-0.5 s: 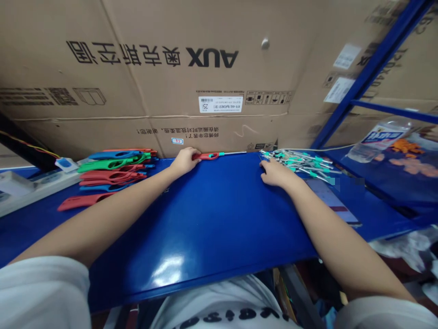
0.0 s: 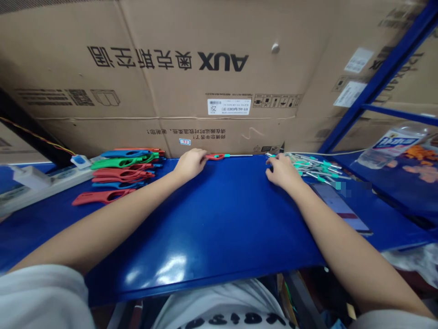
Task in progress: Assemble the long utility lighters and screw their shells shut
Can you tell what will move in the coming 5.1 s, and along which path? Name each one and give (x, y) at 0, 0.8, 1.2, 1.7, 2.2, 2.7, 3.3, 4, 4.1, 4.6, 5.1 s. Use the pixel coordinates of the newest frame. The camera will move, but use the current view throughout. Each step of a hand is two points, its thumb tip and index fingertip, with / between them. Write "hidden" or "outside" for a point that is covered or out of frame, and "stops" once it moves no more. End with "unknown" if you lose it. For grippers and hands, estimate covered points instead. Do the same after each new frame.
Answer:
blue lighter shell half: hidden hidden hidden (159, 143) (219, 189) (224, 193) (220, 194) (218, 189) (218, 189) (222, 208) (219, 211)
blue lighter shell half: hidden hidden hidden (160, 146) (219, 192) (224, 195) (220, 198) (218, 197) (218, 196) (215, 191) (215, 190)
left hand: (204, 158)/(207, 157) (136, 154)/(130, 150) (135, 155)/(131, 148) (165, 149)/(163, 149) (233, 202)/(230, 200) (211, 200)/(212, 182) (213, 203)/(209, 195) (213, 205)/(208, 195) (213, 204)/(207, 197) (208, 198)/(204, 190) (208, 198)/(205, 190)
right hand: (267, 171)/(266, 166) (250, 174)/(243, 174) (249, 177)/(242, 177) (248, 180)/(242, 180) (246, 183)/(241, 182) (242, 187)/(235, 182) (230, 201)/(230, 189) (232, 185)/(231, 188) (234, 181)/(232, 185) (228, 195)/(232, 202) (228, 203)/(229, 205)

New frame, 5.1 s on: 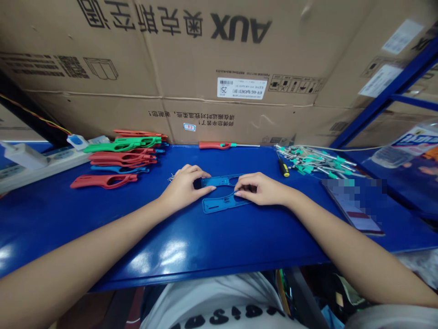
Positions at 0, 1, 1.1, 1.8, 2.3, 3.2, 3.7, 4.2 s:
left hand: (215, 188)/(212, 180) (217, 199)/(219, 194) (217, 198)/(220, 193) (218, 202)/(220, 195) stops
right hand: (237, 195)/(237, 197) (239, 191)/(238, 188) (239, 192)/(238, 188) (307, 142)/(301, 138) (331, 140)/(329, 135) (307, 152)/(312, 152) unknown

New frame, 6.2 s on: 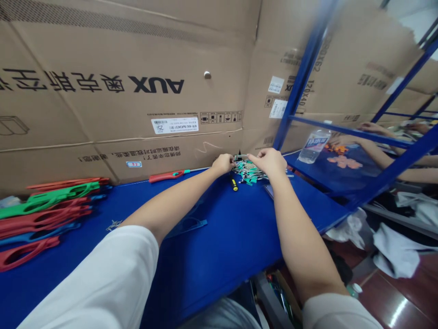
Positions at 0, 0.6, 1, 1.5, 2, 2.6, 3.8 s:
metal nozzle tube with wires: (242, 158) (197, 184) (172, 220) (165, 226) (164, 231) (167, 230) (170, 233)
left hand: (238, 163)/(235, 159) (184, 199)/(181, 185) (157, 235)/(163, 220) (154, 236)/(157, 231) (152, 238)/(157, 236) (153, 237)/(158, 235) (163, 238)/(161, 239)
right hand: (248, 156)/(257, 163) (196, 183)/(209, 187) (165, 224)/(178, 222) (172, 229)/(166, 227) (173, 228)/(172, 231) (173, 232)/(173, 230) (183, 227)/(158, 238)

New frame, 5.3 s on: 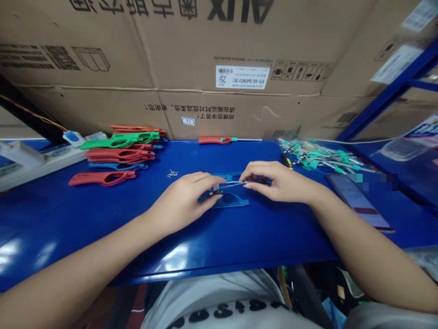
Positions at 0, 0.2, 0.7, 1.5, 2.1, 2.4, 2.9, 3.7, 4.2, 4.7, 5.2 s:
metal nozzle tube with wires: (243, 183) (244, 187) (247, 197) (246, 197) (245, 198) (244, 199) (242, 200) (242, 200) (246, 199) (247, 199) (250, 199)
left hand: (220, 195)/(226, 185) (220, 194)/(225, 190) (214, 199)/(223, 197) (215, 198)/(222, 199) (213, 199)/(219, 200) (211, 197)/(216, 202) (210, 197)/(215, 201) (209, 200)/(215, 204) (212, 201)/(218, 206) (215, 210)/(216, 205) (220, 208)/(224, 195)
right hand: (247, 187)/(241, 186) (248, 190)/(241, 192) (248, 199)/(245, 200) (247, 196)/(248, 200) (245, 199)/(250, 204) (240, 201)/(238, 198) (239, 200)/(238, 203) (232, 201)/(230, 198) (229, 198)/(230, 202) (229, 201)/(232, 199) (226, 195)/(233, 198)

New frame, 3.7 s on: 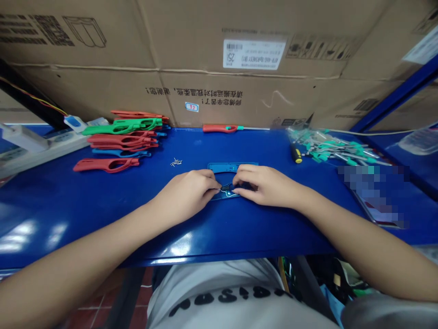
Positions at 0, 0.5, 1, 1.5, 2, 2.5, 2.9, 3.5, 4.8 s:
metal nozzle tube with wires: (248, 190) (251, 189) (253, 189) (256, 190) (257, 188) (253, 189) stops
left hand: (213, 189)/(220, 193) (217, 191)/(222, 195) (220, 199)/(221, 195) (225, 198)/(229, 185) (227, 198)/(230, 189) (222, 198)/(224, 193) (217, 195)/(229, 191) stops
right hand: (237, 191)/(235, 188) (235, 188)/(235, 192) (234, 191)/(237, 189) (231, 185)/(239, 188) (234, 181)/(247, 187) (235, 182)/(245, 191) (245, 198)/(243, 193) (246, 192)/(245, 192) (247, 194)/(249, 191)

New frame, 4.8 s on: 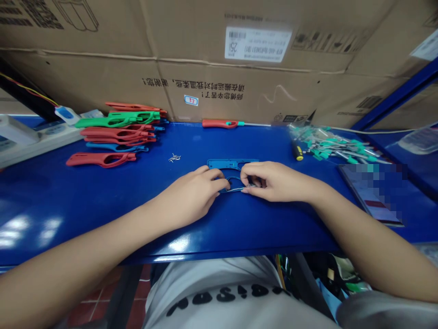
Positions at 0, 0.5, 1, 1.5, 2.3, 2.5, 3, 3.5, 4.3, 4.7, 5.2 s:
left hand: (216, 190)/(229, 190) (216, 190)/(228, 190) (218, 190)/(230, 190) (217, 190)/(229, 191) (223, 193)/(230, 188) (226, 190)/(230, 188) (228, 195)/(229, 191) (227, 194)/(230, 191) (224, 192)/(228, 191) stops
right hand: (248, 192)/(249, 189) (244, 187)/(241, 190) (247, 186)/(244, 193) (244, 185)/(242, 188) (237, 189)/(238, 187) (238, 191)/(238, 188) (244, 195)/(236, 196) (246, 195)/(238, 195) (245, 193)/(238, 193) (246, 192)/(238, 192) (245, 195)/(232, 191)

